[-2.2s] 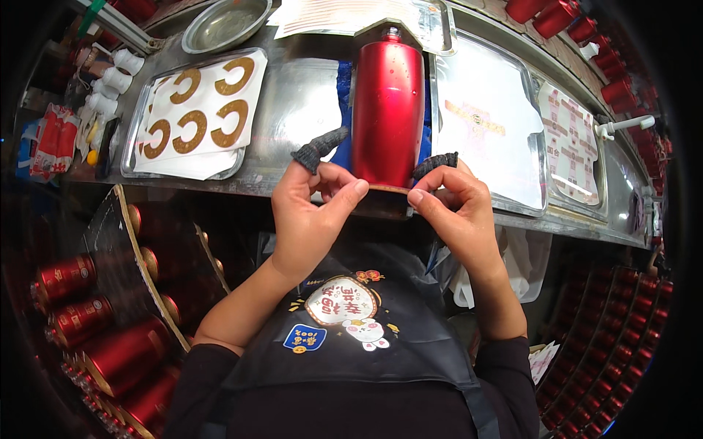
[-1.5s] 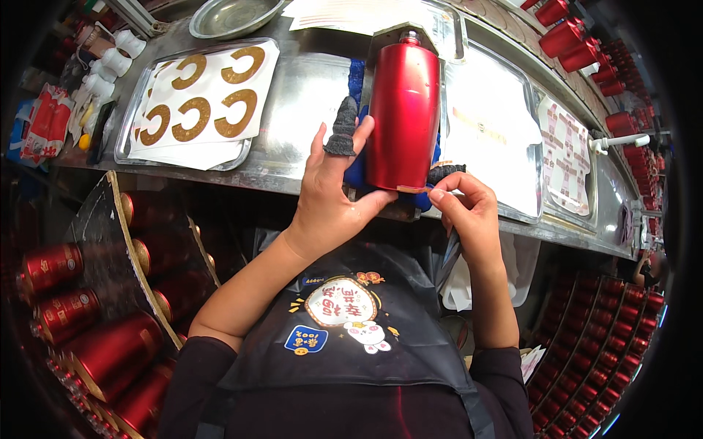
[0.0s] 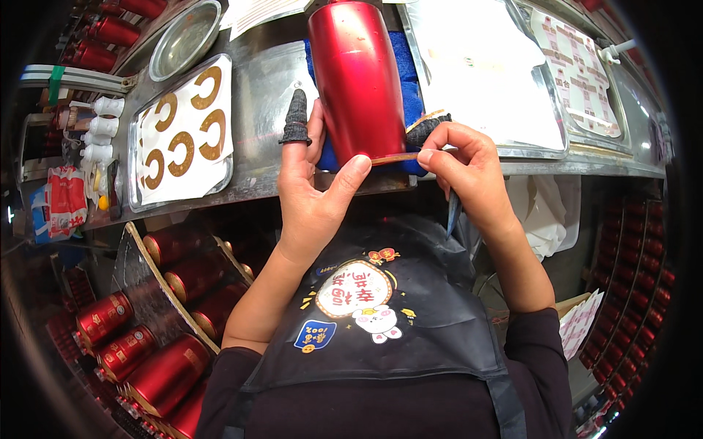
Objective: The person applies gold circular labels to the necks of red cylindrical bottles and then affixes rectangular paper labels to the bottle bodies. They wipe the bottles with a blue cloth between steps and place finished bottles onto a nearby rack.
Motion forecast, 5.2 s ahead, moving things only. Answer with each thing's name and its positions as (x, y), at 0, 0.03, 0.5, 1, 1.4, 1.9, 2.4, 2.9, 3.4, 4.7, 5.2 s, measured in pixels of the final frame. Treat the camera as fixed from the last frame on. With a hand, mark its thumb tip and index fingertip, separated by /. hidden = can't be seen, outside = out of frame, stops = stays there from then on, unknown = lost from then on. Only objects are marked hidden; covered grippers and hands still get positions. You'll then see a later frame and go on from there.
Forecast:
thin gold strip: (393, 158) (393, 158) (393, 158) (381, 161) (376, 160) (382, 155) (393, 152) (378, 154) (379, 158) (381, 158) (391, 154)
dark blue scraper card: (453, 213) (453, 213) (451, 214) (434, 217) (433, 212) (442, 206) (447, 209) (447, 212) (457, 223) (469, 219) hidden
left hand: (366, 159)/(316, 103) (366, 158)/(315, 103) (363, 159)/(317, 103) (368, 157)/(318, 104) (374, 169)/(332, 115) (366, 194)/(353, 175) (366, 187)/(365, 165) (384, 163)/(396, 133) (362, 193)/(343, 166) (361, 186)/(342, 156) (364, 177)/(370, 154)
right hand: (420, 154)/(426, 161) (420, 154)/(426, 161) (419, 154)/(425, 158) (391, 156)/(415, 162) (392, 155)/(419, 159) (400, 148)/(418, 153) (414, 146)/(424, 153) (411, 152)/(416, 156) (419, 160)/(428, 163) (424, 159)/(430, 164) (423, 154)/(428, 158)

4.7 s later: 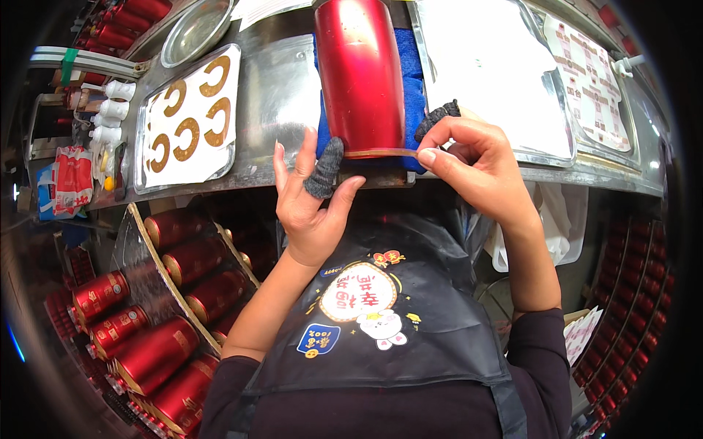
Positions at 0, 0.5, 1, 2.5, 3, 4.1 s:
thin gold strip: (380, 153) (391, 149) (377, 153) (387, 150) (385, 155) (396, 153)
left hand: (360, 180)/(342, 148) (363, 171)/(369, 147) (370, 162)/(346, 118) (380, 170)/(395, 155) (358, 182)/(339, 150) (361, 159)/(352, 122)
right hand: (423, 155)/(430, 161) (423, 150)/(429, 156) (420, 154)/(425, 160) (448, 155)/(448, 150) (450, 160)/(454, 153) (449, 165)/(448, 163)

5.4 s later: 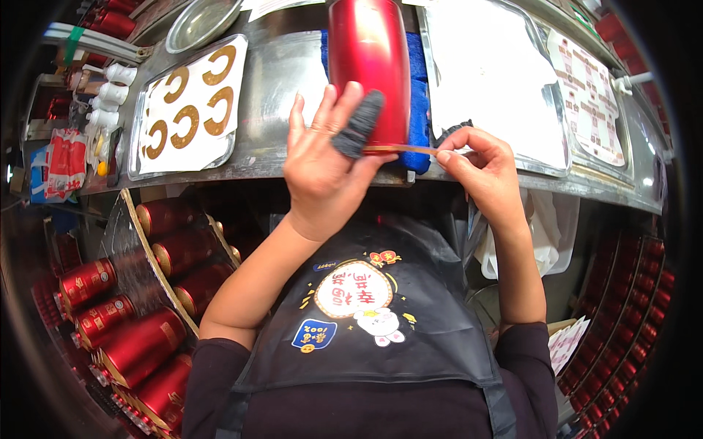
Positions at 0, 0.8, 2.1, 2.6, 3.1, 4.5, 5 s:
thin gold strip: (400, 148) (398, 149) (390, 149) (381, 149) (384, 150) (373, 151) (380, 150)
dark blue scraper card: (472, 214) (474, 215) (454, 216) (447, 214) (449, 217) (403, 227) (399, 226)
left hand: (385, 152)/(378, 102) (363, 172)/(369, 152) (361, 171)/(368, 150) (372, 156)/(358, 117) (357, 172)/(355, 150) (347, 149)/(334, 114) (346, 185)/(338, 156)
right hand: (439, 152)/(442, 156) (442, 151)/(443, 156) (419, 147)/(423, 153) (410, 152)/(413, 155) (414, 151)/(418, 156) (392, 145)/(412, 139) (360, 150)/(408, 126)

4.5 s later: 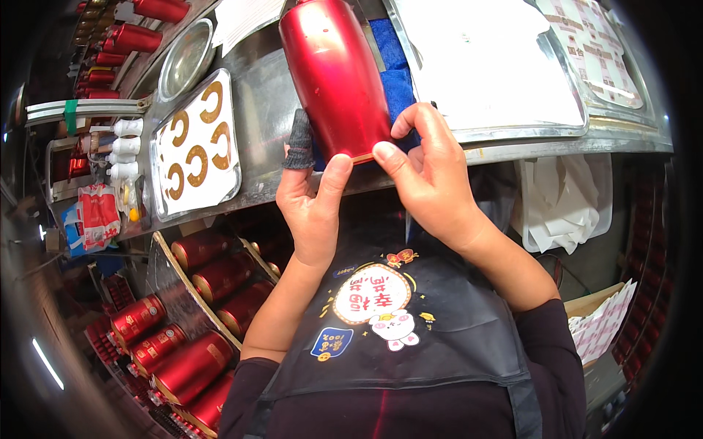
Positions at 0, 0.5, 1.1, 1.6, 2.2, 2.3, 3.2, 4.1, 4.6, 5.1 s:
thin gold strip: (364, 157) (370, 155) (338, 159) (358, 152) (366, 156) (366, 157) (386, 150) (364, 157) (368, 160) (368, 165)
dark blue scraper card: (409, 228) (405, 227) (401, 226) (424, 225) (426, 199) (422, 202) (431, 188) hidden hidden (523, 171)
left hand: (338, 161)/(319, 129) (352, 192)/(337, 166) (365, 186)/(354, 163) (379, 177)/(368, 168) (373, 149)/(336, 98) (376, 146)/(334, 95) (383, 142)/(371, 86) (362, 145)/(322, 92) (374, 150)/(350, 92) (380, 157)/(350, 96)
right hand: (380, 147)/(401, 135) (350, 159)/(394, 123) (378, 147)/(395, 131) (420, 154)/(411, 132) (409, 189)/(395, 167) (409, 189)/(387, 170) (417, 182)/(406, 160) (408, 190)/(396, 167) (472, 101)/(459, 82) (502, 110)/(485, 94)

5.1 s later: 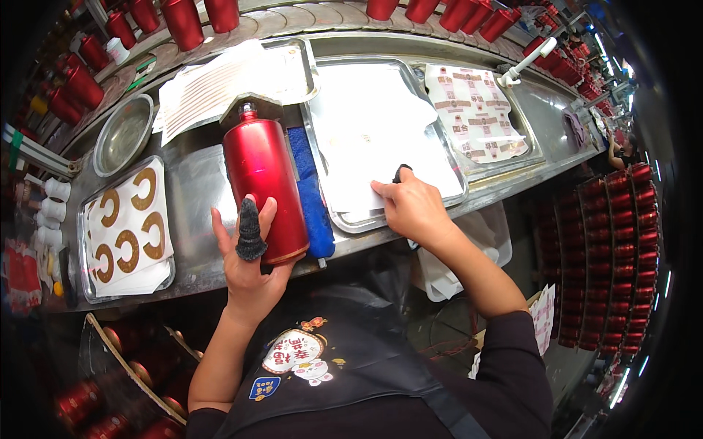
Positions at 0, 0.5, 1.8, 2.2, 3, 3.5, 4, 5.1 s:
red bottle: (265, 187) (265, 189) (271, 183) (272, 183) (271, 187) (270, 188) (270, 189) (279, 187)
clear label with gold lettering: (366, 137) (366, 137) (305, 199) (278, 186) stops
dark blue scraper card: (413, 241) (437, 161) (455, 203) (340, 148) (347, 241) (350, 242) hidden (349, 243)
left hand: (294, 250)/(274, 205) (291, 252)/(267, 207) (287, 262)/(234, 195) (271, 222)/(237, 189) (260, 233)/(230, 192) (296, 271)/(232, 193) (276, 244)/(235, 191) (246, 218)/(229, 184)
right hand: (392, 197)/(377, 186) (421, 124)/(421, 105) (370, 132)/(375, 119) (254, 131)/(266, 123) (283, 217)/(272, 145) (289, 215)/(277, 140) (279, 223)/(257, 151) (290, 203)/(280, 145)

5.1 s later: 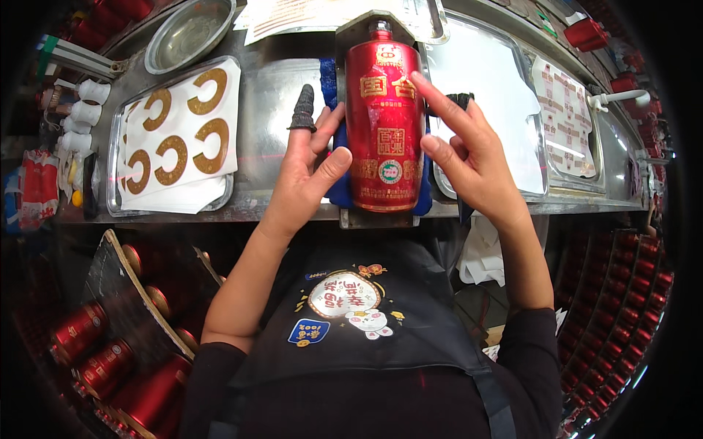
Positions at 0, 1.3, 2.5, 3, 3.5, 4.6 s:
thin gold strip: (384, 209) (387, 208) (388, 211) (387, 212) (384, 210) (401, 211)
dark blue scraper card: (464, 211) (459, 218) (451, 202) hidden hidden (351, 29)
left hand: (350, 148)/(322, 104) (369, 171)/(326, 106) (379, 148)/(334, 99) (373, 100)/(340, 98) (369, 85)/(346, 83) (391, 198)/(340, 119)
right hand: (413, 147)/(413, 80) (414, 170)/(420, 90) (410, 136)/(427, 85) (407, 91)/(418, 71) (401, 84)/(414, 77) (372, 21)/outside

